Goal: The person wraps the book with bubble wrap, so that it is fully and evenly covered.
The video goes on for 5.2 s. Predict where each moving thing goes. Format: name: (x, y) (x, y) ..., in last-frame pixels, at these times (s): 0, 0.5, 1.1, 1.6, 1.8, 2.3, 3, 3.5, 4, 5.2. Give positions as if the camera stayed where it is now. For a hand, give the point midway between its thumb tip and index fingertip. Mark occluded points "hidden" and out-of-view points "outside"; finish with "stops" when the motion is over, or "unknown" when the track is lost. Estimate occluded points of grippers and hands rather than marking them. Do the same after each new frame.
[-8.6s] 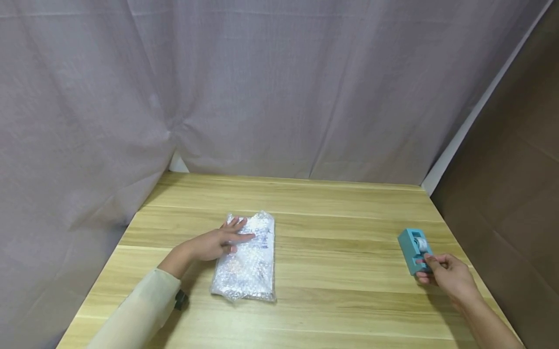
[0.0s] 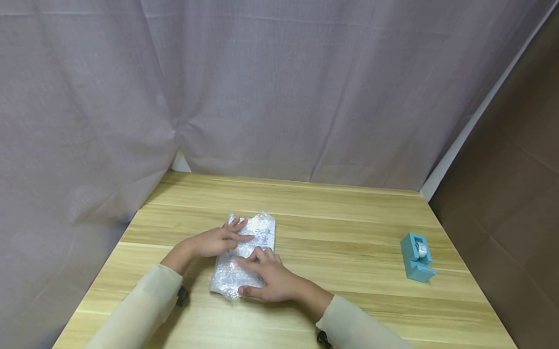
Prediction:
left hand: (256, 239) (255, 250) (255, 250) unknown
right hand: (247, 272) (247, 272) (248, 273) (248, 273) (249, 271) (251, 268) (253, 267) (253, 267) (253, 268) (254, 263)

